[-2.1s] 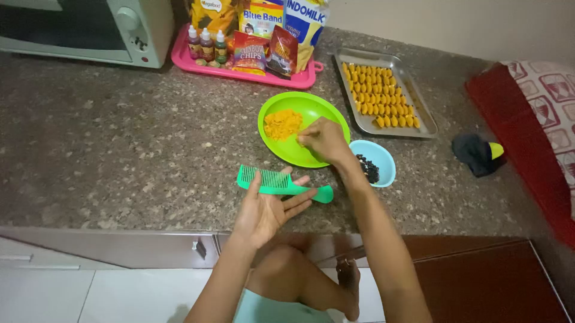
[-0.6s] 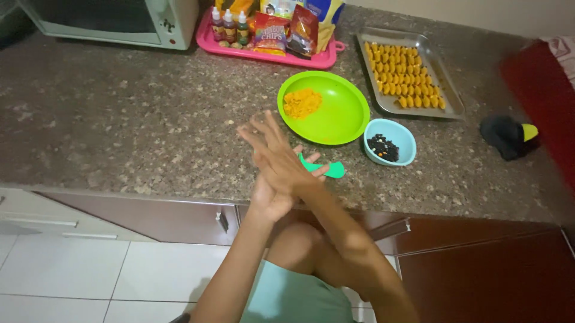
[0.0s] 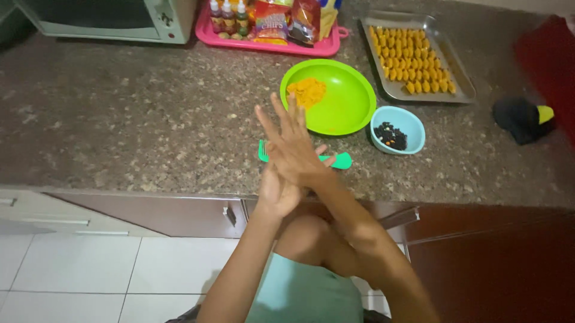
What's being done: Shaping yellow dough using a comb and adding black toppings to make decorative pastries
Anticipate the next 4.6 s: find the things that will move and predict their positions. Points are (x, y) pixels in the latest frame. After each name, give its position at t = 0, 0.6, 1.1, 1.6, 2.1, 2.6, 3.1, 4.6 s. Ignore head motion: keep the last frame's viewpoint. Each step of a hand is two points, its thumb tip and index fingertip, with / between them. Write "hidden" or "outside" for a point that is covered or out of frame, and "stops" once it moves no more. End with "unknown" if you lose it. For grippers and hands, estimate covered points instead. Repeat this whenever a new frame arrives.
green plastic comb: (305, 157) (304, 154) (301, 156) (302, 152) (302, 158) (297, 155) (299, 155) (292, 151)
small yellow dough piece: hidden hidden (285, 184) hidden hidden hidden hidden (285, 171)
left hand: (273, 133)/(302, 125) (268, 144)/(285, 133) (268, 137)/(298, 131) (260, 157)/(280, 131) (276, 143)/(299, 132) (265, 141)/(303, 133) (240, 163)/(246, 123) (267, 138)/(303, 136)
right hand: (262, 151)/(252, 112) (263, 143)/(257, 111) (262, 144)/(252, 110) (239, 189)/(227, 140) (268, 152)/(265, 119) (258, 136)/(250, 106) (259, 136)/(281, 112) (277, 125)/(278, 93)

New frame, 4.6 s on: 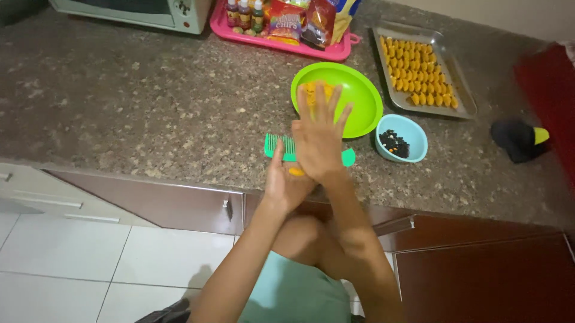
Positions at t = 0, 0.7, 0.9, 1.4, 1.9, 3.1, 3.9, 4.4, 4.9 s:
small yellow dough piece: (296, 171) (290, 176) hidden hidden hidden (290, 156) (293, 149) (298, 148) (298, 148)
left hand: (281, 137)/(316, 138) (277, 141)/(312, 148) (281, 126)/(318, 132) (277, 131)/(314, 127) (283, 136)/(326, 139) (283, 134)/(315, 147) (285, 142)/(322, 149) (282, 142)/(305, 158) (285, 138)/(311, 139)
right hand: (291, 126)/(295, 94) (290, 152)/(293, 116) (276, 158)/(279, 126) (278, 128)/(284, 96) (285, 110)/(287, 82) (286, 144)/(289, 129) (293, 107)/(290, 96) (297, 155)/(303, 142) (297, 151)/(302, 147)

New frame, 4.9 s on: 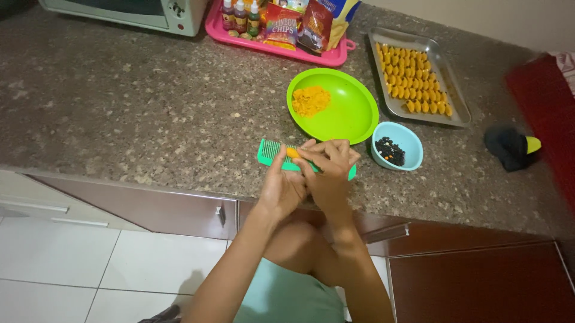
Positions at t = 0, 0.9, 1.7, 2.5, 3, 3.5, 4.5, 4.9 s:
green plastic comb: (304, 161) (303, 159) (307, 161) (308, 161) (314, 162) (346, 170) stops
small yellow dough piece: (293, 153) (293, 154) (294, 154) (297, 154) (304, 154) (337, 161) stops
left hand: (280, 142)/(307, 143) (282, 140)/(314, 142) (280, 136)/(302, 160) (282, 142)/(319, 144) (293, 143)/(326, 146) (328, 150)/(359, 158) stops
right hand: (292, 156)/(297, 152) (297, 157)/(301, 155) (290, 158)/(297, 150) (398, 137)/(401, 134) (384, 152)/(383, 151) (386, 152)/(384, 151) (392, 150)/(392, 150) (399, 141)/(398, 142)

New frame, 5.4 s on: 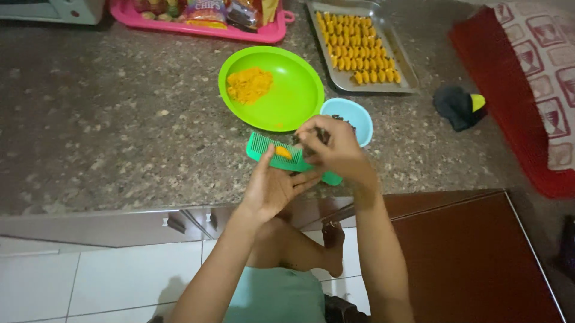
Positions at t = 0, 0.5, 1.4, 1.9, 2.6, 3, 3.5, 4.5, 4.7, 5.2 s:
left hand: (269, 142)/(304, 144) (268, 145)/(299, 145) (270, 141)/(300, 147) (265, 141)/(296, 150) (270, 145)/(292, 155) (269, 140)/(290, 152) (271, 143)/(293, 152) (269, 142)/(296, 150) (269, 142)/(302, 148) (270, 143)/(304, 147)
right hand: (298, 136)/(296, 135) (281, 145)/(283, 146) (289, 143)/(288, 144) (283, 151)/(284, 152) (278, 153)/(284, 156) (277, 153)/(282, 158) (278, 154)/(287, 152) (290, 140)/(285, 136) (288, 139)/(277, 137) (285, 150)/(280, 147)

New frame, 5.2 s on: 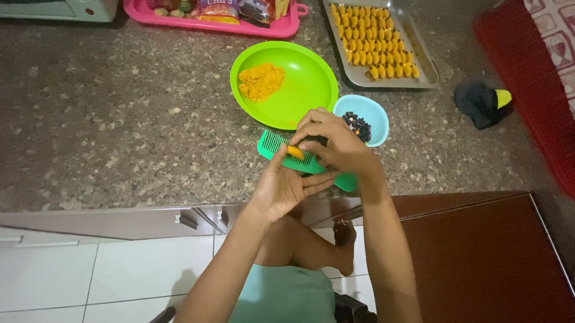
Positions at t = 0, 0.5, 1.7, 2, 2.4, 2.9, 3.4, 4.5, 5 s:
left hand: (281, 141)/(316, 145) (282, 143)/(319, 144) (282, 142)/(316, 145) (280, 141)/(316, 145) (281, 140)/(315, 145) (279, 143)/(309, 152) (280, 147)/(306, 158) (279, 142)/(311, 149) (280, 143)/(309, 137)
right hand: (296, 148)/(291, 145) (333, 125)/(335, 115) (310, 141)/(308, 135) (296, 145)/(291, 140) (295, 145)/(290, 142) (297, 150)/(291, 148) (288, 156)/(289, 145) (305, 152)/(306, 147) (305, 141)/(309, 149)

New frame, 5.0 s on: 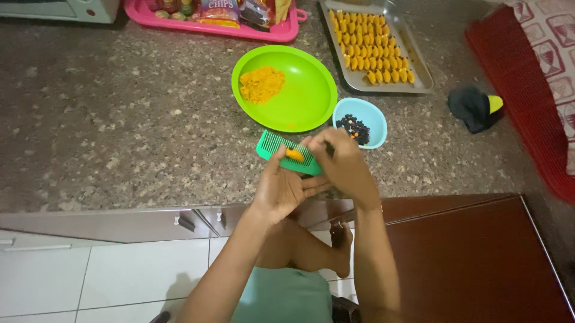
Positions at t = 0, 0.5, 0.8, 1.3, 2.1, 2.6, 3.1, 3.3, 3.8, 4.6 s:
green plastic comb: (303, 159) (300, 160) (302, 160) (298, 162) (307, 159) (305, 159) (268, 155) (253, 153) stops
small yellow dough piece: (295, 155) (293, 155) (290, 155) (295, 146) (363, 81) stops
left hand: (282, 145)/(310, 139) (280, 145)/(309, 145) (278, 150)/(294, 157) (276, 147)/(306, 151) (282, 143)/(312, 138) (281, 143)/(311, 138) (239, 141)/(276, 133) (222, 140)/(260, 130) stops
right hand: (307, 143)/(311, 151) (305, 122)/(299, 109) (287, 158)/(288, 143) (298, 143)/(297, 133) (365, 83)/(370, 76) (385, 62)/(376, 63) (286, 79)/(284, 70) (273, 89)/(272, 72) (281, 94)/(284, 75) (284, 102)/(281, 95)

